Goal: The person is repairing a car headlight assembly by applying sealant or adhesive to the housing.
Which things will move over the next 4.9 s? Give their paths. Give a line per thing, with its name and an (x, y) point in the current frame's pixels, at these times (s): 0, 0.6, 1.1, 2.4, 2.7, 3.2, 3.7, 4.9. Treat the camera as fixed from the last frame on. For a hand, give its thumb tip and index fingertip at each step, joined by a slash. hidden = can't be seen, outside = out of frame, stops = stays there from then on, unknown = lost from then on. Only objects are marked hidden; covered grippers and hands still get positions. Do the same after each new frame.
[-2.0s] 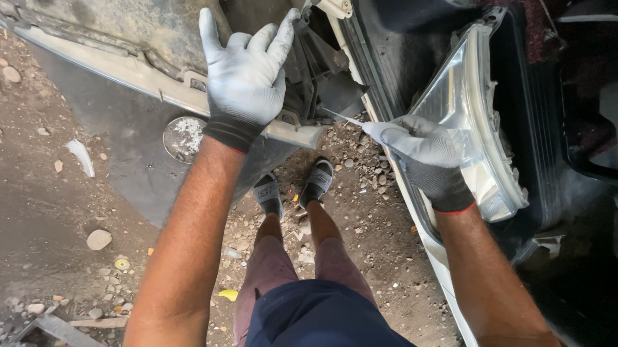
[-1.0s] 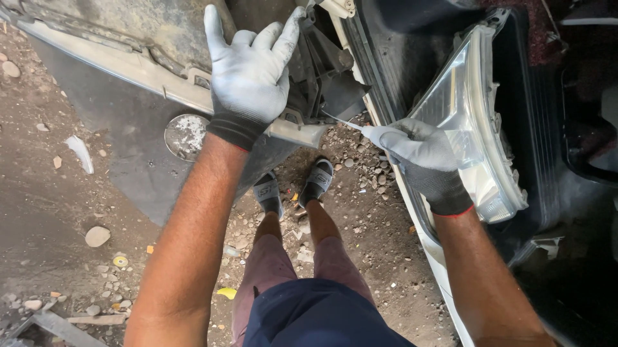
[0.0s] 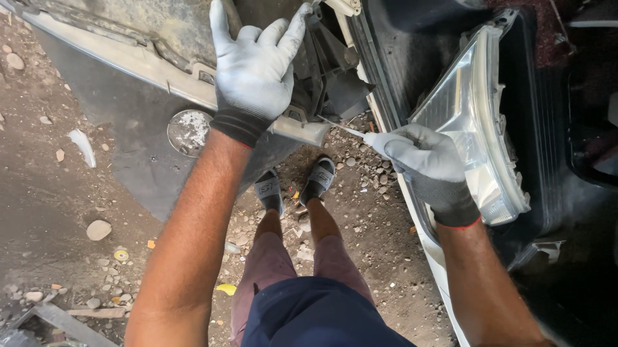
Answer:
small white glue bottle with thin nozzle: (379, 142) (371, 141) (369, 145) (373, 141) (367, 143) (379, 151) (433, 71) outside
left hand: (276, 59)/(295, 7) (278, 57)/(293, 6) (278, 59)/(291, 9) (277, 58)/(292, 8) (276, 62)/(293, 8) (279, 62)/(298, 4) (275, 60)/(283, 3) (302, 58)/(323, 7)
right hand: (391, 144)/(385, 143) (379, 144)/(376, 143) (381, 151)/(377, 147) (378, 148)/(375, 145) (373, 151)/(369, 145) (384, 161)/(379, 151) (423, 88)/(428, 73) (321, 197)/(320, 185)

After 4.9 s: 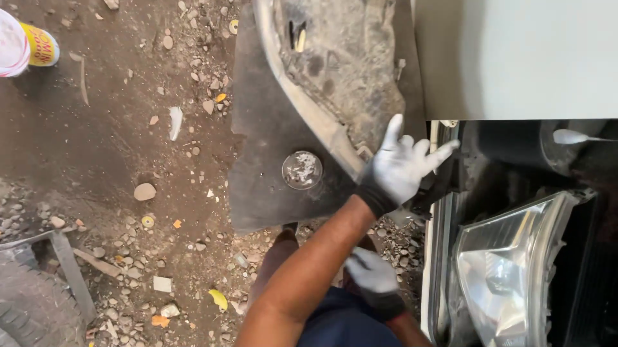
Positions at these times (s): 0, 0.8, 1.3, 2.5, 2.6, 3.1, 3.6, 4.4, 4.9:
left hand: (414, 162)/(450, 139) (428, 158)/(456, 135) (428, 156)/(461, 139) (424, 167)/(450, 136) (427, 182)/(445, 137) (445, 182)/(455, 134) (445, 187)/(451, 133) (429, 161)/(454, 133) (425, 158)/(455, 136)
right hand: (353, 258)/(354, 245) (315, 194)/(322, 187) (325, 178)/(334, 174) (313, 159)/(324, 157) (320, 165)/(330, 161) (318, 196)/(324, 188) (316, 184)/(320, 181) (331, 182)/(345, 164) (323, 172)/(332, 153)

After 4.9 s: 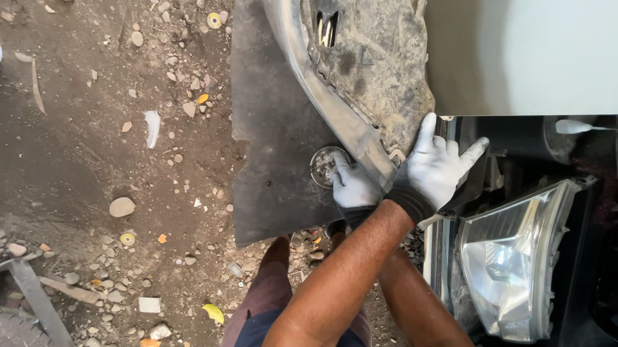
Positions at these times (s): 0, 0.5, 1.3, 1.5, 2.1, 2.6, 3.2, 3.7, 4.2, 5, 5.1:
left hand: (449, 161)/(480, 137) (447, 160)/(482, 138) (448, 158)/(483, 138) (449, 155)/(481, 134) (453, 162)/(476, 132) (434, 159)/(466, 136) (431, 157)/(468, 123) (429, 146)/(467, 117) (427, 146)/(466, 117) (427, 148)/(452, 122) (431, 150)/(456, 123)
right hand: (333, 177)/(340, 155) (332, 169)/(342, 147) (334, 180)/(353, 159) (330, 180)/(347, 161) (351, 188)/(359, 176) (345, 187)/(351, 179) (423, 220)/(420, 214) (453, 197)/(456, 188) (447, 197)/(451, 193) (389, 227)/(389, 217) (379, 226)/(381, 215)

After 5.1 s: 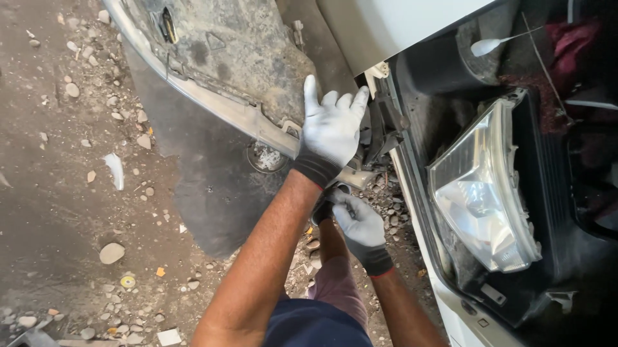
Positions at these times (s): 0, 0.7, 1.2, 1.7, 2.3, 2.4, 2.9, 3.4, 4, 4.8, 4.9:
round metal dish of white powder: (267, 155) (268, 160) (277, 181) (339, 208) (395, 177) (398, 179) (404, 173) (403, 168) stops
left hand: (349, 121)/(361, 87) (250, 159)/(235, 155) (260, 173)/(252, 171) (334, 184)/(326, 167) (362, 193)/(361, 152) (362, 192)/(364, 147) (371, 190)/(364, 149) (370, 186)/(363, 148) stops
right hand: (339, 208)/(340, 196) (328, 199)/(332, 189) (320, 195)/(324, 184) (357, 209)/(348, 208) (416, 201)/(412, 197) (418, 200)/(413, 196) (417, 199)/(416, 198) (413, 195)/(416, 194) stops

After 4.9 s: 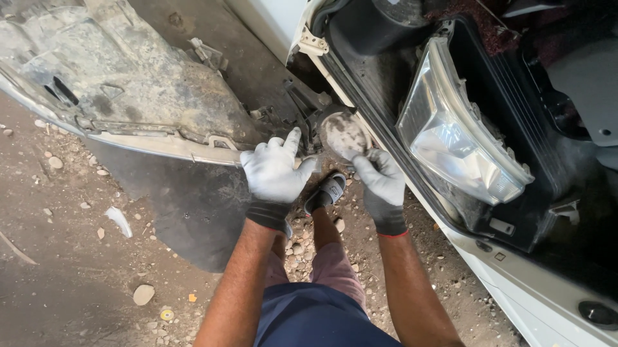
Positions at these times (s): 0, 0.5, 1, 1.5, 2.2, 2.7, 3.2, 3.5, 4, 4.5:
round metal dish of white powder: (345, 136) (350, 159) (327, 163) (284, 142) (258, 123) (256, 123) (267, 120) (268, 120) (268, 121) (267, 125)
left hand: (314, 159)/(295, 129) (298, 157)/(300, 142) (308, 167)/(300, 144) (264, 147)/(271, 136) (252, 145)/(254, 128) (247, 143)/(249, 126) (256, 136)/(261, 125) (256, 136)/(260, 122) (255, 137)/(260, 125) (254, 139)/(258, 130)
right hand: (360, 157)/(363, 154) (359, 173)/(351, 170) (346, 174)/(342, 173) (311, 173)/(322, 157) (269, 149)/(284, 139) (275, 139)/(284, 135) (317, 158)/(319, 154) (310, 157)/(310, 151) (310, 159)/(314, 152) (309, 191)/(306, 157)

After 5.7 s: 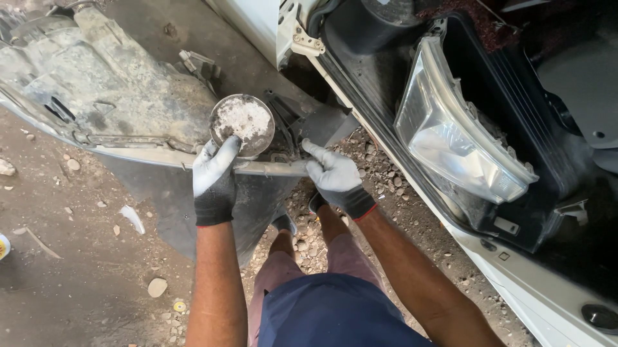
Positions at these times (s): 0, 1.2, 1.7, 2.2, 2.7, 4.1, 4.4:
small white glue bottle with thin nozzle: outside outside outside outside outside (315, 186) (311, 182)
round metal dish of white powder: (242, 125) (241, 122) (245, 125) (245, 110) (231, 110) (218, 110) (219, 110)
left hand: (232, 141)/(231, 128) (231, 137)/(233, 126) (234, 140)/(235, 128) (233, 125)/(240, 120) (222, 124)/(226, 118) (207, 124)/(216, 117) (209, 124)/(218, 118)
right hand: (312, 162)/(308, 142) (308, 146)/(325, 89) (296, 161)/(328, 112) (388, 85)/(388, 71) (387, 3)/outside (310, 182)/(323, 180) (308, 179)/(322, 176)

